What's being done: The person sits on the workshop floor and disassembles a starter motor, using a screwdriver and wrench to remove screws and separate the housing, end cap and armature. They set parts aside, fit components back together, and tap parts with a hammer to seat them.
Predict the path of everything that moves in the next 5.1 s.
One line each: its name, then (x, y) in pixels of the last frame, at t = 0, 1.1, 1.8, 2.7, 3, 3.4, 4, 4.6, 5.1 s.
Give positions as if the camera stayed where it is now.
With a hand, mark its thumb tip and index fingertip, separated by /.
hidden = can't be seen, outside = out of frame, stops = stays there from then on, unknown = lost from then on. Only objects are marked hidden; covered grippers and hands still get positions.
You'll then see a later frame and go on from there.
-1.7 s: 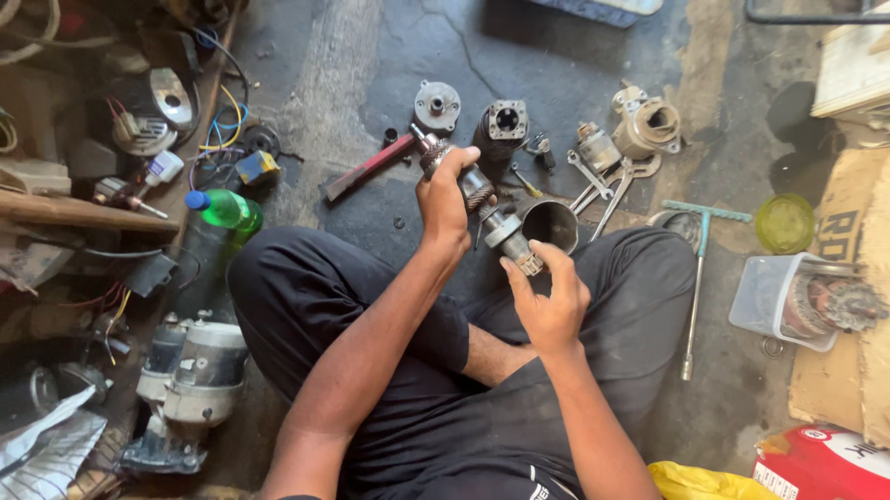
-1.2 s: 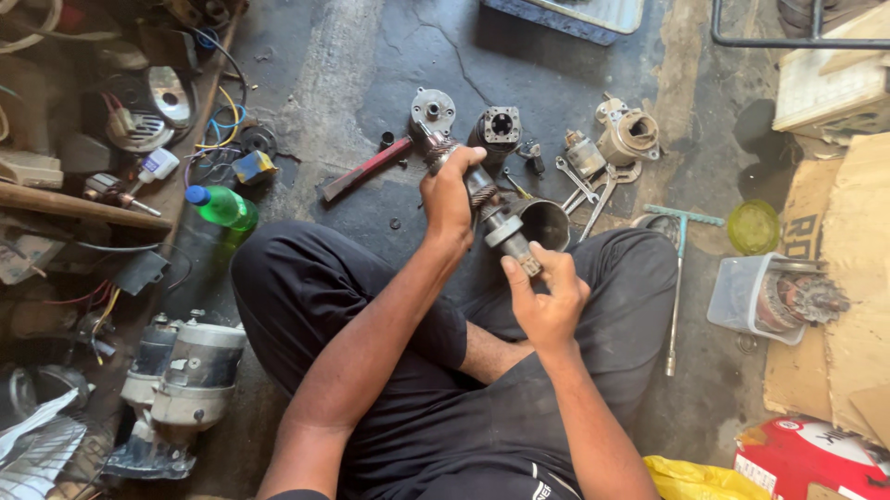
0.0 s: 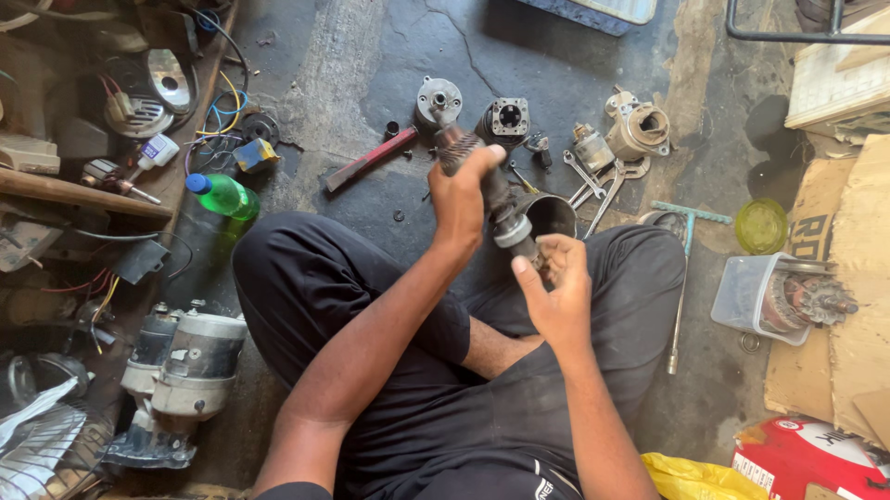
starter armature with pinion gear: (487, 187) (524, 221) (518, 228) (535, 272) (546, 333) (533, 288) (486, 278) (467, 287) (460, 274)
left hand: (493, 151)/(484, 157) (545, 188)/(536, 189) (539, 188)/(526, 195) (528, 313)/(521, 320) (557, 360)/(553, 319) (563, 309)/(541, 289) (515, 272)/(499, 270) (482, 255)/(487, 267) unknown
right hand: (515, 262)/(544, 235) (552, 269)/(513, 282) (539, 268)/(505, 284) (574, 297)/(585, 279) (585, 330)/(582, 323) (620, 273)/(646, 225) (470, 340)/(466, 286) (559, 27)/(558, 9) outside

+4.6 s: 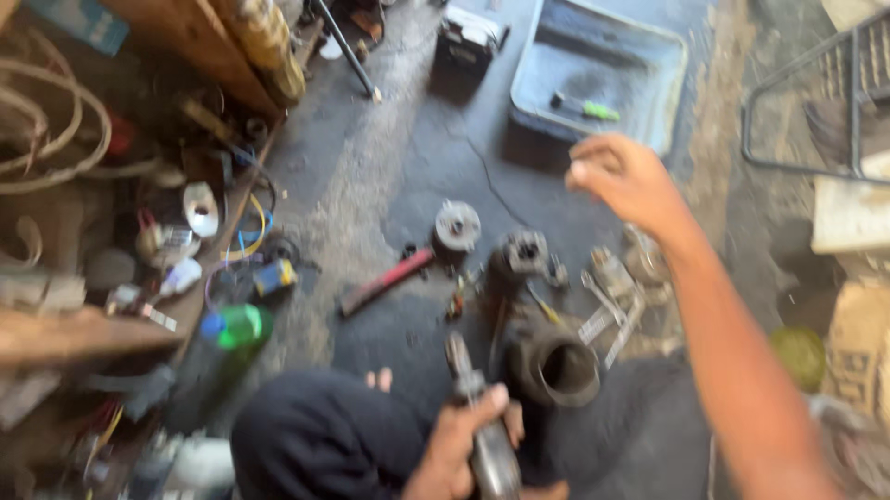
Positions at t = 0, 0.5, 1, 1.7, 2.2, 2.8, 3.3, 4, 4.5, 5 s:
starter armature with pinion gear: (481, 424) (474, 401) (469, 383) (522, 385) (487, 364) (470, 357) (460, 352) (458, 363) (477, 368) (469, 380)
hollow cylindrical motor casing: (556, 369) (556, 369) (556, 369) (556, 369) (558, 353) (518, 366) stops
wooden-handled hammer: hidden outside outside (715, 477) hidden hidden hidden hidden hidden hidden
right hand: (578, 172)/(576, 154) (509, 31)/(487, 13) outside (745, 472)/(745, 474) (542, 376)/(584, 321) (580, 392)/(604, 358) (707, 448)/(714, 437) (529, 371)/(524, 351) (536, 354)/(531, 335) (534, 362)/(530, 344)

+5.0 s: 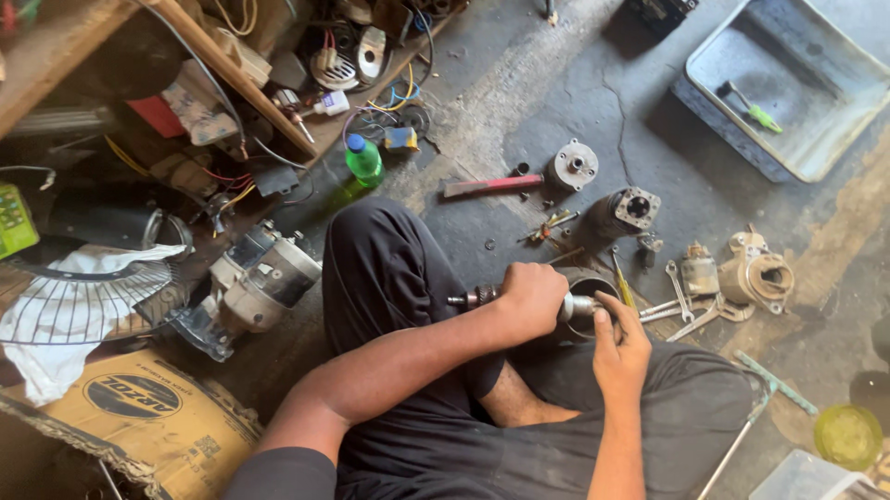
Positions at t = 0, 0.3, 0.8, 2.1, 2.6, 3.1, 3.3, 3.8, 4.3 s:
left hand: (543, 314)/(545, 302) (540, 313)/(540, 305) (528, 324)/(525, 296) unknown
right hand: (599, 312)/(600, 296) (602, 316)/(602, 301) (582, 317)/(593, 297) (587, 317)/(598, 298) (587, 317)/(597, 298) (586, 321)/(602, 297) (594, 318)/(619, 295) (584, 241)/(587, 225) (611, 269)/(617, 251)

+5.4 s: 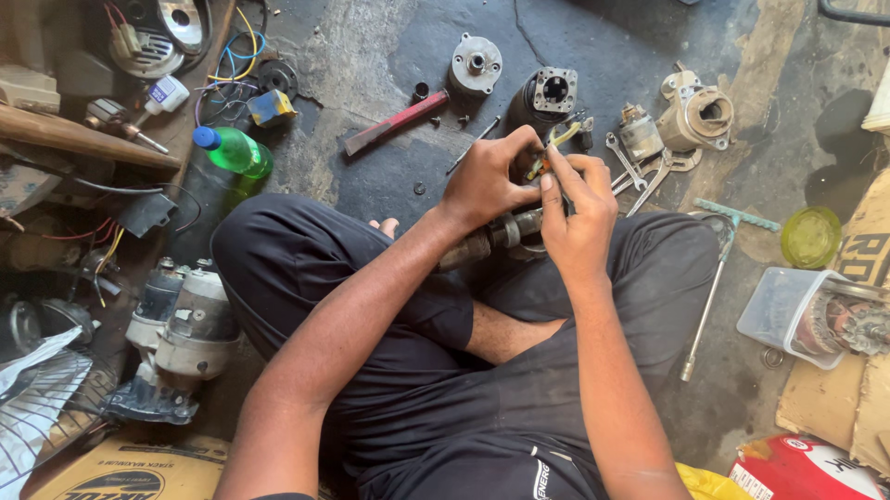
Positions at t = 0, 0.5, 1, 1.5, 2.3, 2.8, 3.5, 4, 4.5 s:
small forked shift lever: (548, 151) (556, 156) (556, 159) (563, 176) (561, 169) (545, 179) (546, 184) (545, 184) (564, 176)
left hand: (550, 182)/(529, 153) (551, 182)/(542, 144) (557, 176)/(551, 137) (552, 188)/(558, 160) (541, 172)/(553, 167) (529, 160)/(541, 171) (533, 168)/(542, 175) (531, 169)/(542, 175) (549, 180)/(554, 169)
right hand: (547, 176)/(552, 147) (551, 177)/(570, 146) (568, 180)/(595, 151) (579, 174)/(583, 153) (571, 182)/(595, 158) (550, 199)/(567, 182) (547, 206)/(572, 186) (550, 213)/(563, 202) (586, 213)/(611, 175)

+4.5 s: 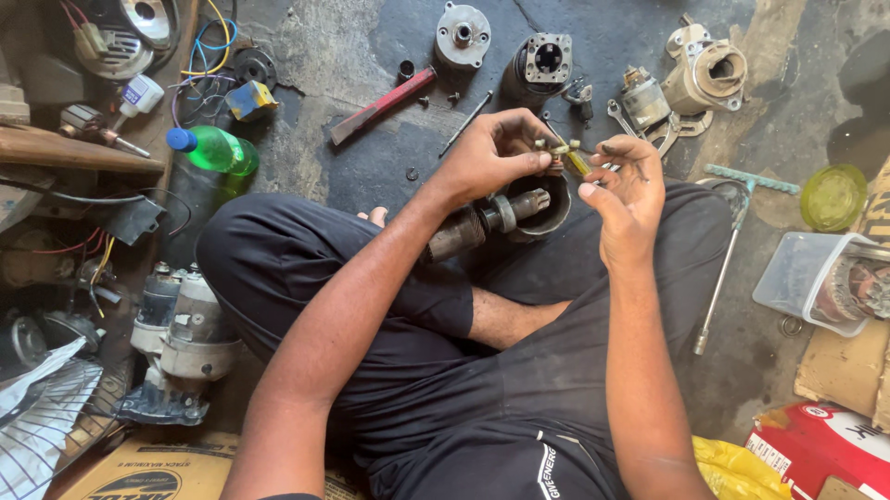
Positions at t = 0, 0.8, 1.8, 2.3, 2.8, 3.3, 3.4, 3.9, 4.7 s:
starter armature with pinion gear: (476, 224) (476, 224) (476, 224) (470, 228) (471, 231) (474, 230) (477, 228) (524, 223) (524, 223)
small forked shift lever: (560, 151) (556, 143) (449, 106) (437, 108) stops
left hand: (545, 156)/(550, 143) (538, 137)/(551, 125) (452, 109)/(439, 87) (493, 157)/(469, 141) (501, 179)/(467, 175) (496, 177)/(464, 174) (494, 177)/(463, 172) (233, 104)/(194, 82) (490, 260)/(465, 216)
right hand: (586, 189)/(612, 147) (555, 183)/(572, 147) (570, 247)/(575, 193) (538, 244)/(545, 195) (543, 246)/(547, 200) (536, 242)/(548, 202) (533, 247)/(544, 214) (708, 280)/(741, 273) (654, 334)/(671, 324)

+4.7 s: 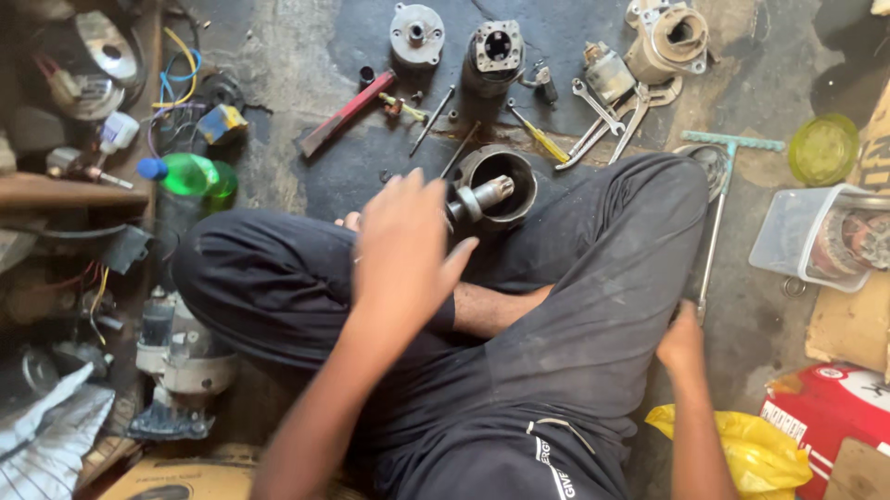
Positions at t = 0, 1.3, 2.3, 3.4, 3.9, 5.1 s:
starter armature with pinion gear: (459, 207) (432, 226) (417, 220) (409, 227) (412, 224) (424, 219)
wooden-handled hammer: hidden (563, 251) (534, 234) (531, 223) stops
left hand: (460, 251)/(429, 211) (452, 225)/(451, 210) (450, 226)/(439, 208) (442, 214)/(443, 205) (446, 210)/(447, 202) (460, 197)/(459, 194)
right hand: (653, 308)/(670, 297) (536, 249)/(541, 239) (514, 226)/(525, 207) (520, 229)/(519, 215) (517, 235)/(518, 231) (519, 246)/(530, 245)

